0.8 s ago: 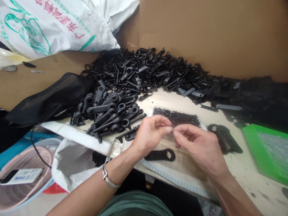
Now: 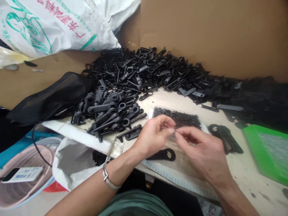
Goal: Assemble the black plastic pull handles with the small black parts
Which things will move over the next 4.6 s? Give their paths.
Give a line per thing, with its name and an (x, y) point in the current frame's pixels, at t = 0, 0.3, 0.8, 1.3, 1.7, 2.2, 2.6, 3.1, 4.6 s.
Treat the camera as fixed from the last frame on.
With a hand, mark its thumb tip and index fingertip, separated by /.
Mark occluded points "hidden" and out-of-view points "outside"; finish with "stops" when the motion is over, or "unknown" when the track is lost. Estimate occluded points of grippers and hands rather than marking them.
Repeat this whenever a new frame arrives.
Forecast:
small black part: (175, 130) (175, 130) (177, 130) (179, 130) (177, 131) (180, 133) (180, 133) (181, 137) (191, 157)
left hand: (175, 130)/(175, 127) (175, 131)/(176, 128) (174, 129)/(177, 122) (176, 134)/(180, 131) (177, 130)/(177, 127) (179, 135)/(181, 125) (176, 136)/(183, 127) (179, 141)/(180, 131) (189, 156)/(183, 143)
right hand: (177, 134)/(176, 137) (178, 135)/(176, 138) (178, 132)/(182, 140) (177, 132)/(181, 141) (178, 134)/(178, 131) (183, 133)/(181, 137) (181, 135)/(181, 142) (181, 140)/(181, 138) (191, 160)/(192, 154)

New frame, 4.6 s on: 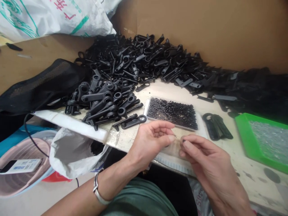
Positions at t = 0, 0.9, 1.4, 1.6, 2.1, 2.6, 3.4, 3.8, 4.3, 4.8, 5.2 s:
black plastic pull handle: hidden hidden hidden hidden (163, 144) (155, 141) (162, 141) (158, 143) (161, 141) stops
small black part: (183, 141) (178, 139) (178, 138) (177, 136) (178, 138) (170, 141) (191, 142) (190, 144) (184, 143) (182, 143) (177, 145)
left hand: (181, 139)/(176, 128) (180, 141)/(177, 131) (179, 140)/(179, 131) (178, 139)/(179, 130) (165, 140)/(170, 133) (148, 145)/(155, 141) (153, 133)/(156, 130) (151, 146)/(156, 138) (150, 128)/(151, 136) (152, 131)/(152, 138) (174, 143)/(168, 139)
right hand: (183, 143)/(184, 138) (178, 142)/(181, 137) (181, 140)/(179, 140) (180, 139)/(178, 136) (180, 139)/(180, 138) (173, 142)/(171, 145) (190, 144)/(192, 145) (189, 146)/(191, 147) (185, 145)/(186, 145) (182, 145)/(183, 145) (179, 146)/(178, 147)

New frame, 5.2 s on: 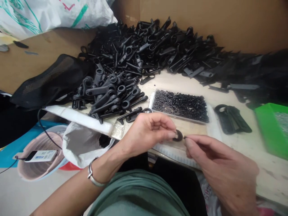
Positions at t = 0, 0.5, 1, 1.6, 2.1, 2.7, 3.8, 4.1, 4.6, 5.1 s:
black plastic pull handle: (177, 136) (177, 136) (177, 136) (167, 135) (165, 135) (164, 135) (163, 135) (163, 134) (163, 134) (165, 132)
small black part: (185, 137) (179, 139) (178, 141) (184, 140) (179, 138) (174, 136) hidden hidden hidden hidden
left hand: (182, 135)/(175, 131) (187, 145)/(176, 135) (187, 146)/(176, 139) (168, 138)/(168, 136) (158, 139)/(163, 136) (158, 138)/(163, 138) (155, 139)/(163, 140) (155, 138)/(161, 142) (153, 138)/(161, 143) (157, 139)/(166, 142)
right hand: (187, 139)/(186, 140) (188, 140)/(183, 144) (183, 144)/(183, 143) (188, 141)/(186, 144) (185, 140)/(183, 142) (180, 141)/(177, 143) (175, 137)/(176, 143) (179, 137)/(178, 145) (186, 142)/(177, 145) (182, 138)/(187, 125)

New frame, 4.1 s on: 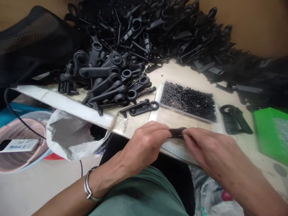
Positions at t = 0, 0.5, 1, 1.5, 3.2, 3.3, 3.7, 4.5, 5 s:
black plastic pull handle: (174, 132) (173, 132) (182, 131) (189, 136) hidden hidden hidden hidden hidden
black plastic pull handle: (144, 108) (144, 108) (144, 108) (144, 108) (147, 104) (150, 104) (167, 124) (174, 125) (174, 125)
left hand: (164, 136)/(173, 141) (162, 136)/(171, 141) (170, 138)/(181, 143) (178, 149)/(191, 150) (132, 111)/(139, 112) (134, 111)/(140, 111) (146, 120)/(150, 130) (172, 96)/(171, 102) (173, 97)/(179, 103)
right hand: (190, 136)/(187, 144) (196, 142)/(185, 144) (198, 139)/(197, 123) (195, 133)/(196, 124) unknown

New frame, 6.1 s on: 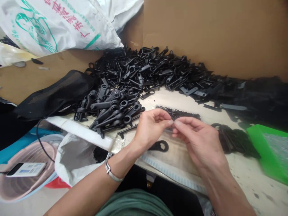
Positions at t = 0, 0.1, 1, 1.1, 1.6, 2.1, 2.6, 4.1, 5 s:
small black part: (174, 123) (172, 123) (182, 135) (183, 137) (187, 139) (191, 143) (191, 145) (186, 145) (172, 149)
left hand: (178, 122)/(172, 121) (174, 122)/(170, 121) (187, 133)/(175, 131) (189, 135)/(175, 132) (187, 135)/(174, 131) (190, 136)/(176, 134) (191, 138)/(176, 134) (192, 145)/(180, 143) (149, 152)/(157, 145)
right hand: (173, 121)/(175, 121) (172, 123)/(173, 123) (184, 138)/(185, 134) (185, 139)/(186, 134) (188, 141)/(189, 135) (191, 146)/(190, 141) (191, 147)/(192, 143) (188, 147)/(188, 144) (176, 152)/(176, 152)

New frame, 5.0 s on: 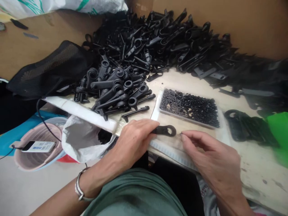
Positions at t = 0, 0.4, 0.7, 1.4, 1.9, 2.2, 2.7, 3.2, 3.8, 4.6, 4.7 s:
black plastic pull handle: (161, 130) (164, 134) (164, 134) (163, 134) (166, 135) (166, 132) (165, 131) (166, 132) (168, 130) (183, 135) (184, 135)
small black part: (180, 134) (175, 137) (171, 135) (171, 136) (173, 135) hidden hidden hidden hidden hidden hidden
left hand: (155, 135)/(164, 129) (160, 139)/(165, 135) (158, 139)/(164, 138) (158, 138)/(162, 139) (157, 137)/(163, 138) (156, 138)/(164, 136) (153, 138)/(163, 143) (149, 140)/(162, 145) (151, 139)/(174, 136) (166, 146)/(183, 137) (167, 148)/(184, 139)
right hand: (185, 136)/(184, 137) (180, 139)/(178, 141) (175, 139)/(173, 141) (172, 141)/(171, 139) (170, 135)/(174, 145) (169, 135)/(173, 144) (171, 134)/(177, 145) (187, 134)/(188, 143) (184, 135)/(179, 124) (182, 137)/(182, 131) (182, 137)/(181, 131)

